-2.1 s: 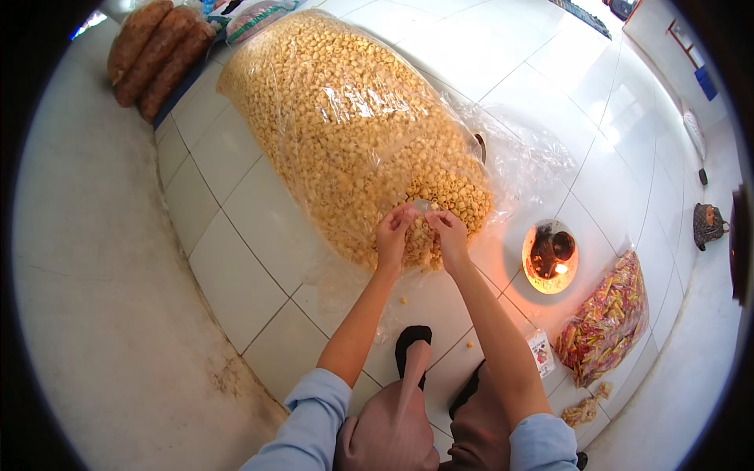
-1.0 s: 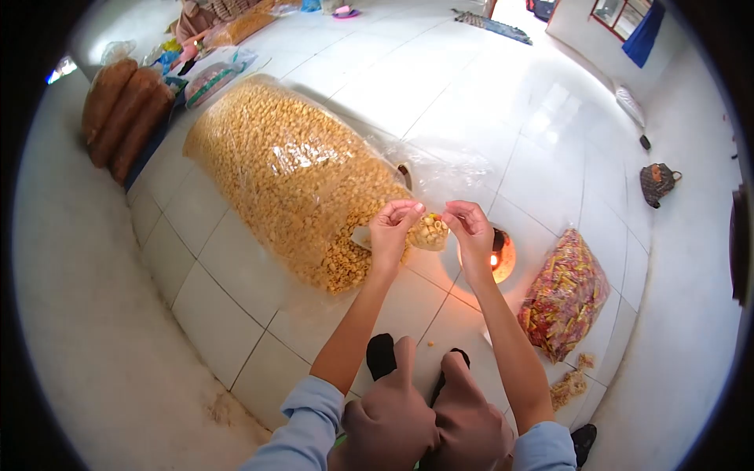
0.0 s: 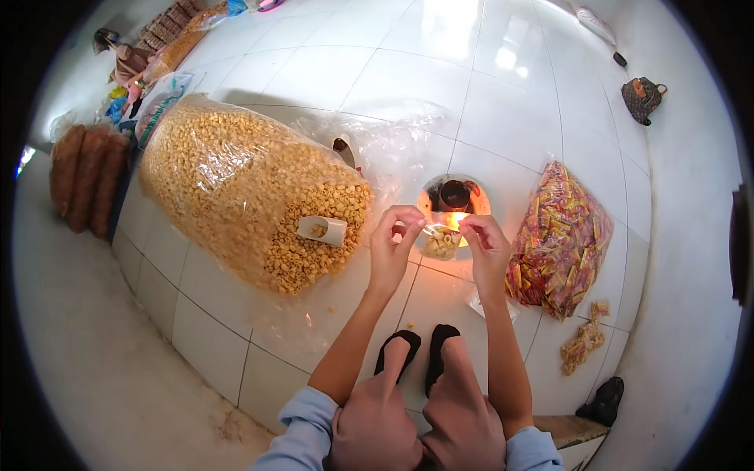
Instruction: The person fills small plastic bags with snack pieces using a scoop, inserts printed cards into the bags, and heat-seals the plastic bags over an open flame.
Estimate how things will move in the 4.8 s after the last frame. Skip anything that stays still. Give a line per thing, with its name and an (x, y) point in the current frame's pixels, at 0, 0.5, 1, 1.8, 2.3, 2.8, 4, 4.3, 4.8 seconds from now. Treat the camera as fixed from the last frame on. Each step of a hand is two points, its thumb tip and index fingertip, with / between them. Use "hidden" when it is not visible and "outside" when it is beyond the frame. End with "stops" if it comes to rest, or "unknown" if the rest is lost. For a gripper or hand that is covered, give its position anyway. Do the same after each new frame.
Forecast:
small clear plastic snack bag: (442, 240) (445, 232) (437, 239) (445, 268) (454, 285) (458, 283) (457, 265) (461, 254) (460, 248)
left hand: (422, 222)/(419, 219) (431, 228)/(431, 215) (421, 225)/(425, 219) (442, 240)/(443, 237) (446, 259)/(443, 259) (449, 257)/(447, 257) (448, 239)/(442, 239) (444, 232)/(440, 232) (442, 226)/(440, 229)
right hand: (462, 228)/(462, 224) (463, 232)/(471, 226) (461, 233)/(464, 227) (461, 240)/(462, 238) (464, 250)/(459, 249) (471, 253)/(466, 255) (467, 239)/(463, 241) (465, 227)/(461, 231) (462, 224)/(459, 226)

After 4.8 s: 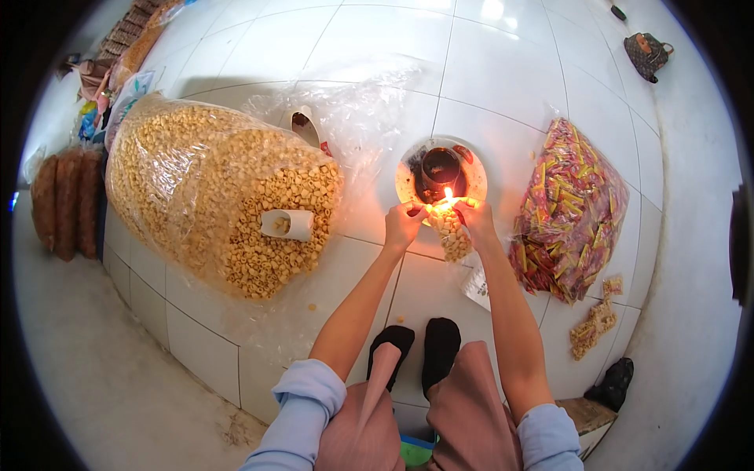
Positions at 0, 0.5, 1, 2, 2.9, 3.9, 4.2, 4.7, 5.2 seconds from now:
small clear plastic snack bag: (451, 232) (462, 231) (472, 264) (457, 255) (455, 235) (461, 250) (464, 258) (453, 255) (454, 251)
left hand: (427, 207)/(425, 210) (437, 206)/(436, 206) (458, 236)/(450, 235) (438, 230)/(433, 229) (429, 212)/(427, 211) (446, 219)/(441, 220) (447, 228)/(442, 226) (443, 223)/(444, 220) (439, 222)/(439, 222)
right hand: (453, 201)/(449, 205) (467, 199)/(464, 200) (479, 224)/(476, 226) (458, 224)/(458, 224) (460, 207)/(458, 204) (471, 216)/(467, 211) (485, 218)/(480, 215) (473, 226)/(470, 225) (472, 222)/(469, 220)

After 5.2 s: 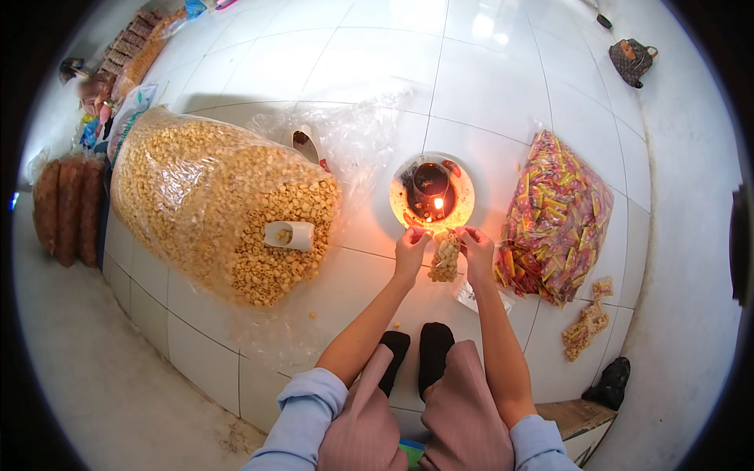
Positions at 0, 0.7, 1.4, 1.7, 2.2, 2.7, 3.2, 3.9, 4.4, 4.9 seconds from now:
small clear plastic snack bag: (444, 257) (443, 240) (458, 241) (485, 273) (542, 297) (470, 273) (451, 258) (449, 242) (453, 237) (497, 276)
left hand: (430, 231)/(430, 231) (426, 217)/(426, 217) (444, 217)/(443, 219) (463, 242)/(459, 236) (436, 262)/(440, 252) (427, 251)/(431, 250) (434, 232)/(436, 234) (431, 222)/(432, 223) (436, 215)/(436, 219) (481, 248)/(475, 242)
right hand: (460, 229)/(457, 228) (455, 211)/(454, 211) (472, 213)/(470, 213) (501, 248)/(502, 243) (584, 283)/(582, 273) (488, 245)/(485, 243) (463, 228)/(461, 228) (462, 214)/(460, 214) (466, 210)/(466, 209) (518, 251)/(517, 247)

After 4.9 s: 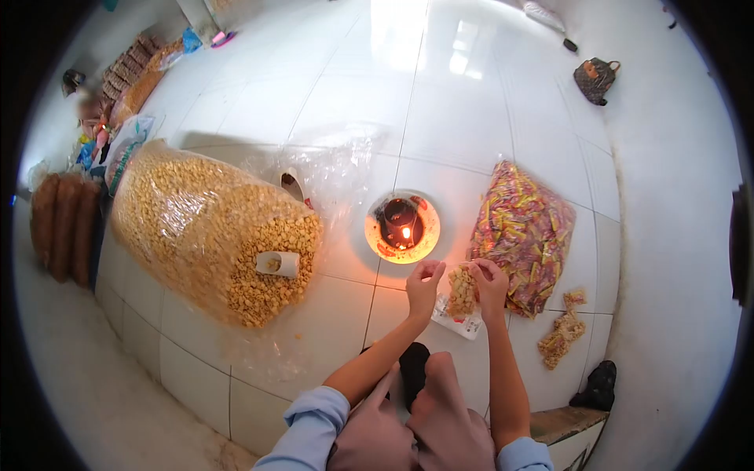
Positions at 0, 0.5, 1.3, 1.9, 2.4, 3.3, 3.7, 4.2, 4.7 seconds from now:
small clear plastic snack bag: (461, 291) (540, 316) (577, 348) (561, 344) stops
small clear plastic snack bag: hidden hidden hidden hidden hidden (432, 300) (431, 301) (423, 294) (382, 283)
left hand: (441, 265)/(436, 261) (504, 271)/(496, 245) (585, 344)/(581, 330) (561, 330)/(564, 324) (388, 334)/(385, 336) (427, 305)/(425, 298) (434, 303)/(428, 300) (412, 288)/(413, 286) (348, 274)/(353, 274)
right hand: (474, 265)/(474, 262) (573, 291)/(571, 283) (595, 347)/(591, 343) (568, 348)/(570, 349) (492, 360)/(490, 367) (430, 311)/(440, 291) (429, 306)/(437, 287) (429, 308)/(436, 280) (401, 287)/(401, 277)

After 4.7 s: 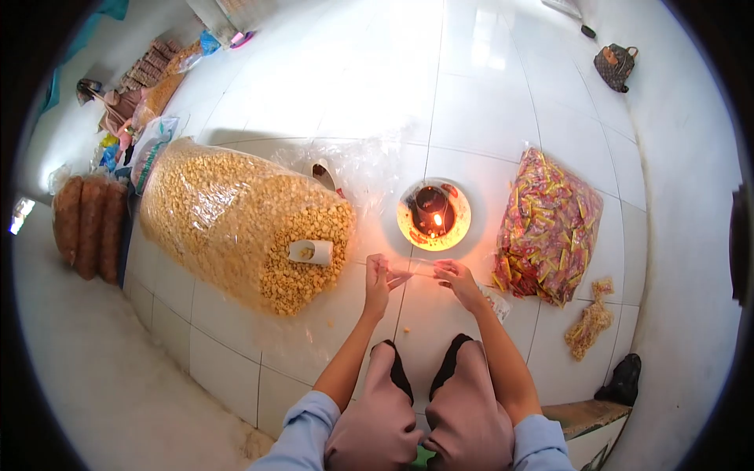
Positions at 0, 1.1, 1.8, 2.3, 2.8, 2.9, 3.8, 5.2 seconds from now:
small clear plastic snack bag: (415, 268) (379, 243) (348, 239) (327, 241) (320, 246) (321, 245) (275, 296) (274, 264)
white plastic scoop: (311, 252) (311, 252) (311, 252) (311, 252) (311, 252) (311, 252) (313, 252) (317, 225)
left hand: (382, 259)/(387, 260) (375, 250)/(369, 245) (353, 252)/(336, 219) (327, 265)/(311, 233) (331, 248)/(304, 230) (329, 250)/(306, 234) (285, 293)/(275, 291) (286, 264)/(270, 256)
right hand: (434, 272)/(433, 263) (396, 229)/(393, 221) (356, 237)/(359, 227) (330, 230)/(330, 222) (317, 247)/(317, 242) (315, 245)/(314, 237) (314, 270)/(313, 240) (317, 238)/(304, 210)

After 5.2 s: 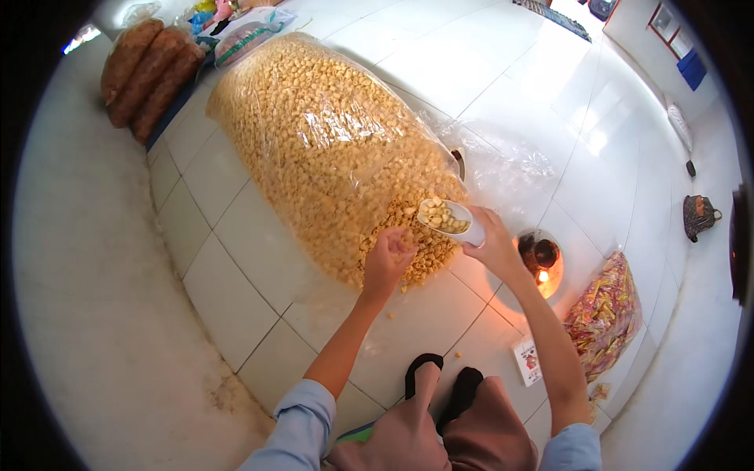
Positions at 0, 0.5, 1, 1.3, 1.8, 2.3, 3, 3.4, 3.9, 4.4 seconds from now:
small clear plastic snack bag: (401, 241) (427, 223) (422, 223) (417, 219) (377, 228) (391, 236) (432, 226) (426, 219) (395, 222) (418, 218)
white plastic scoop: (451, 220) (481, 218) (458, 212) (460, 202) (441, 246) (442, 234) (467, 214) (471, 206) (435, 244) (439, 245)
left hand: (416, 249)/(401, 231) (443, 229)/(424, 205) (441, 231)/(422, 204) (435, 229)/(415, 205) (399, 229)/(379, 216) (409, 240)/(390, 221) (452, 240)/(434, 204) (440, 238)/(427, 207) (410, 234)/(392, 213) (429, 230)/(409, 209)
right hand: (466, 243)/(471, 207) (509, 244)/(503, 197) (490, 233)/(472, 193) (487, 222)/(480, 186) (451, 261)/(455, 235) (450, 254)/(459, 224) (497, 232)/(485, 193) (507, 215)/(492, 186) (442, 261)/(446, 235) (425, 232)/(434, 208)

